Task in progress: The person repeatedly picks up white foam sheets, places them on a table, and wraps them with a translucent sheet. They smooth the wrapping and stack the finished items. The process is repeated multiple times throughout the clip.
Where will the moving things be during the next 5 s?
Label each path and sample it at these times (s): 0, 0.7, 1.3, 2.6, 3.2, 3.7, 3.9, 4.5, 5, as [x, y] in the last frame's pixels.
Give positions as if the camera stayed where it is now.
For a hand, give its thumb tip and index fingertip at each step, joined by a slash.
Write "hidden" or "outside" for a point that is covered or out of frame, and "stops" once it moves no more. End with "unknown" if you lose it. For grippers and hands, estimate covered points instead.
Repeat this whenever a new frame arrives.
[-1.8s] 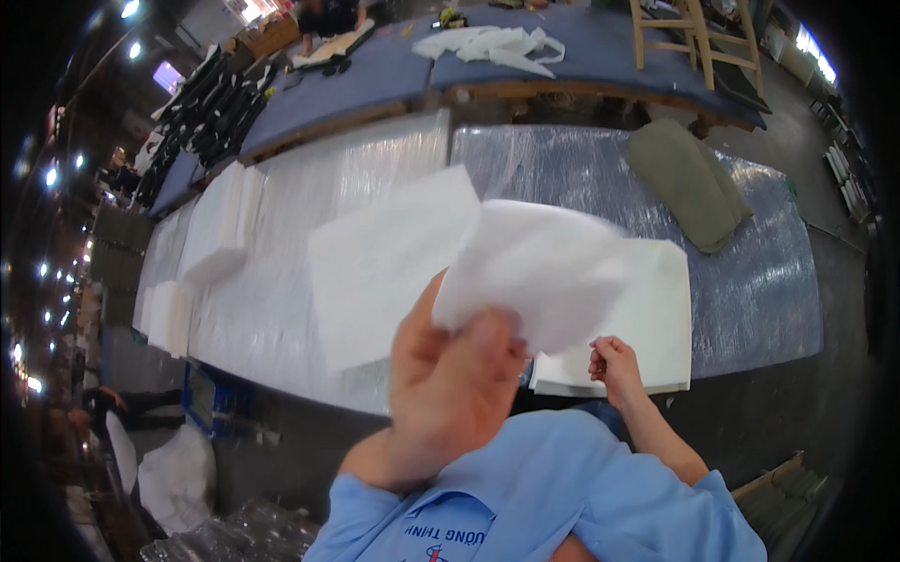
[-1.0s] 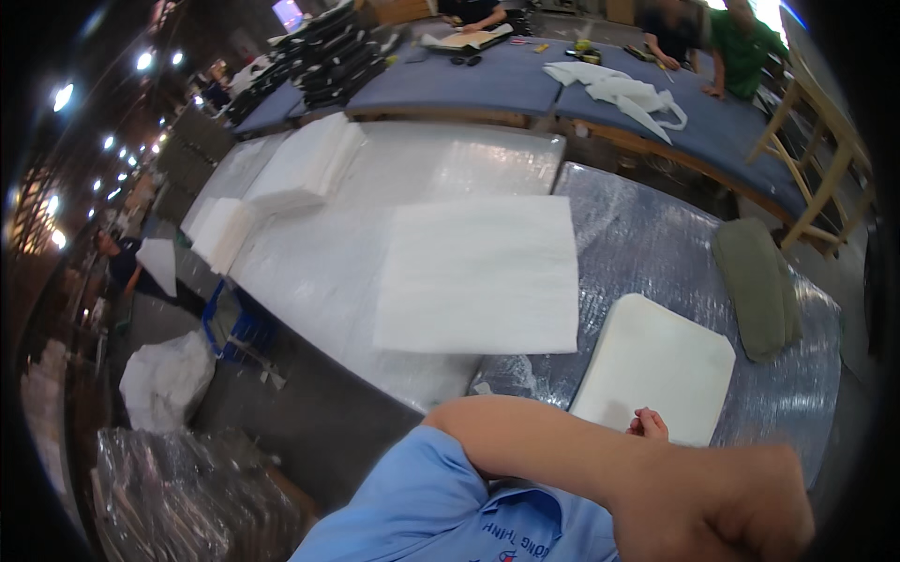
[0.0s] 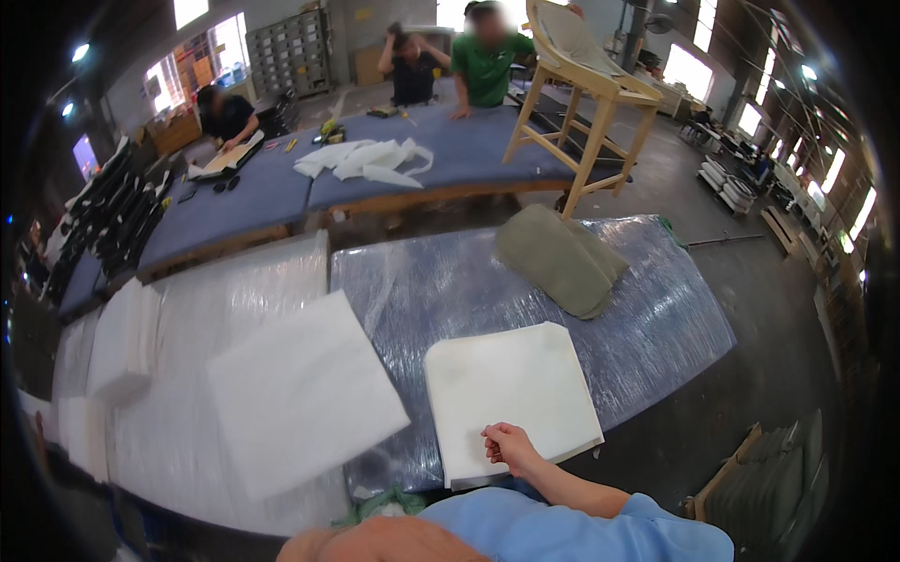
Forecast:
small white tissue: hidden outside hidden [440, 479] [475, 512] [493, 533] outside hidden hidden
left hand: outside outside outside [413, 483]/[425, 459] [468, 519]/[462, 515] outside outside outside [384, 440]/[373, 428]
right hand: [485, 428]/[483, 435] [491, 436]/[488, 444] [495, 436]/[493, 443] [471, 463]/[456, 464] [497, 494]/[477, 487] [504, 533]/[489, 529] outside outside [488, 426]/[483, 423]

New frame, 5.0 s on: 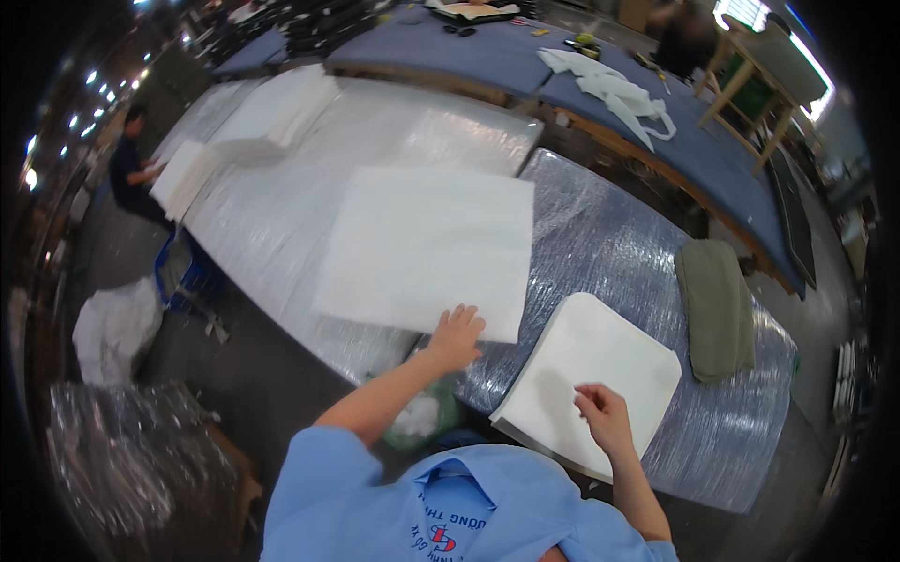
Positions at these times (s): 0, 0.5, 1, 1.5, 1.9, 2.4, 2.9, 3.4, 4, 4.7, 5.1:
translucent white batting sheet: [429, 250] [439, 246] [424, 240] [382, 171] [310, 167] [446, 447] [388, 438] [412, 468] [604, 372] [599, 373] [591, 372]
left hand: [477, 343]/[477, 326] [454, 259]/[452, 265] [449, 266]/[446, 273] [287, 158]/[293, 158] [230, 247]/[232, 246] [518, 495]/[523, 483] [369, 530]/[366, 518] [346, 491]/[369, 470] [519, 336]/[515, 326] [553, 305]/[545, 306] [521, 362]/[515, 359]
right hand: [576, 402]/[573, 396] [559, 452]/[556, 451] [488, 338]/[489, 299] [492, 335]/[489, 323] [453, 374]/[454, 318] [476, 471]/[464, 446] [388, 504]/[388, 496] [487, 520]/[466, 498] [685, 396]/[682, 382] [671, 379]/[672, 376] [640, 432]/[640, 435]

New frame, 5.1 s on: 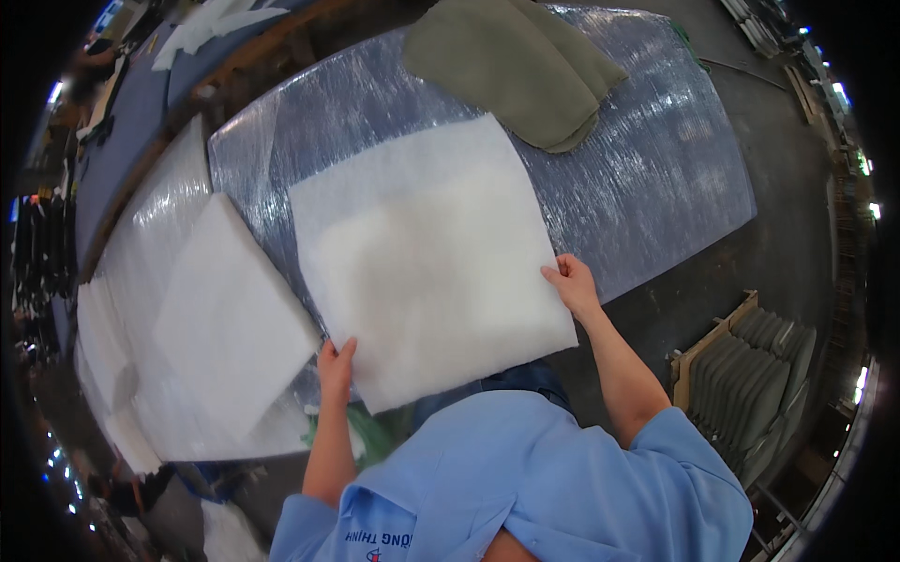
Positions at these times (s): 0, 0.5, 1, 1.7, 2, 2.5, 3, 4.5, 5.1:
stack of white batting sheets: [232, 316] [232, 316] [232, 316] [232, 316] [232, 316] [232, 316] [232, 316] [232, 316] [210, 326]
left hand: [351, 336]/[350, 333] [344, 335]/[340, 338] [346, 332]/[348, 338] [308, 241]/[309, 247] [308, 240]/[314, 246] [343, 327]/[343, 332] [348, 334]/[347, 340] [314, 278]/[323, 286] [268, 303]/[250, 305]
right hand: [542, 266]/[547, 265] [542, 259]/[548, 261] [533, 236]/[539, 240] [516, 157]/[523, 166] [518, 159]/[525, 168] [541, 273]/[546, 272] [550, 272]/[553, 271] [543, 204]/[545, 216] [537, 176]/[532, 184]

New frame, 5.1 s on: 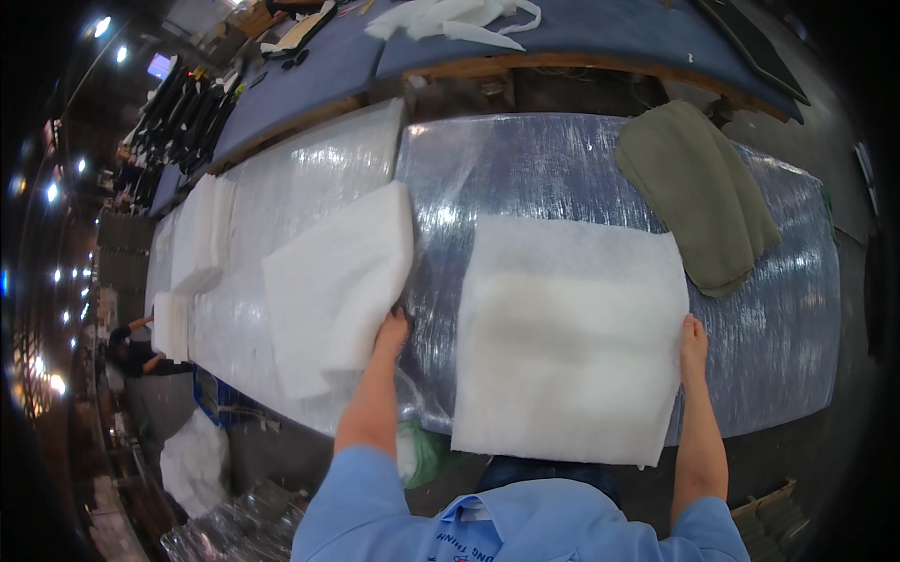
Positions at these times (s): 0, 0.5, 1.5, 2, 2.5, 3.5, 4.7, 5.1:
stack of white batting sheets: [342, 288] [353, 292] [323, 285] stops
left hand: [409, 303]/[390, 294] [371, 368]/[398, 347] [379, 301]/[372, 293] [492, 250]/[485, 256] [466, 254]/[463, 265] [467, 240]/[466, 250] [456, 263]/[453, 275] [467, 309]/[473, 317]
right hand: [689, 313]/[681, 318] [700, 304]/[685, 313] [689, 284]/[676, 298] [676, 277]/[677, 293] [685, 284]/[682, 296] [679, 259]/[679, 273] [695, 284]/[692, 298] [677, 321]/[677, 338]

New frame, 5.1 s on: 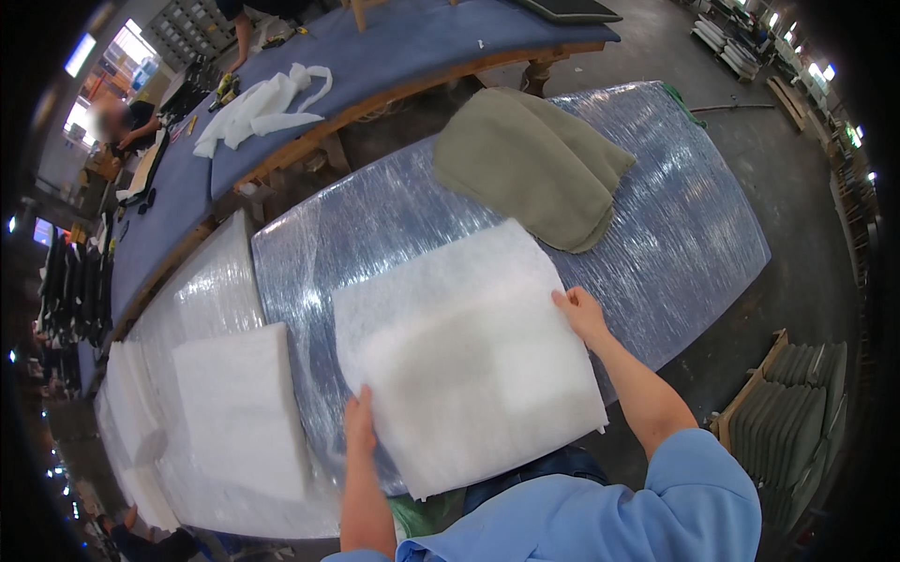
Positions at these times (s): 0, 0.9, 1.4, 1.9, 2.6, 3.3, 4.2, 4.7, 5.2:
left hand: [361, 382]/[372, 385] [358, 397]/[367, 404] [368, 425]/[374, 433] [367, 423]/[374, 433] [376, 451]/[382, 460] [375, 415]/[381, 424] [347, 366]/[354, 368] [352, 345]/[355, 355] [340, 350]/[353, 360]
right hand: [557, 290]/[566, 304] [570, 306]/[571, 315] [586, 336]/[588, 344] [585, 332]/[588, 340] [598, 375]/[603, 380] [574, 344]/[579, 347] [564, 285]/[571, 296] [548, 260]/[557, 279] [559, 265]/[565, 282]

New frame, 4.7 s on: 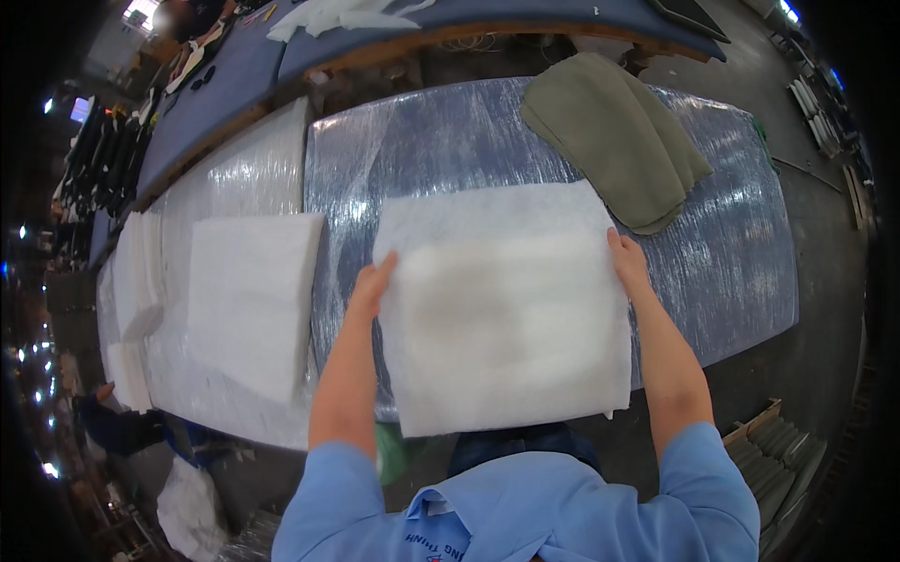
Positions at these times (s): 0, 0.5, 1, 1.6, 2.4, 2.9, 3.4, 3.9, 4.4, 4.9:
translucent white batting sheet: [503, 306] [507, 304] [506, 307] [508, 311] [529, 322] [645, 345] [645, 358] [646, 359] [652, 365] [634, 346]
white foam seat pad: [503, 323] [503, 323] [503, 323] [503, 323] [520, 330] [622, 343] [623, 348] [626, 350] [630, 353] [613, 335]
left hand: [393, 252]/[391, 264] [379, 254]/[389, 268] [393, 333]/[394, 329] [401, 384]/[402, 378] [415, 326]/[417, 330] [593, 246]/[575, 245] [625, 286]/[644, 261] [576, 440]/[610, 436] [585, 420]/[621, 411] unknown
right hand: [615, 231]/[616, 254] [623, 240]/[622, 259] [615, 321]/[619, 326] [611, 377]/[613, 374] [599, 363]/[607, 348] [632, 432]/[639, 426] [603, 439]/[601, 441] [601, 444]/[592, 442] [597, 433]/[588, 428] [582, 424]/[574, 418]

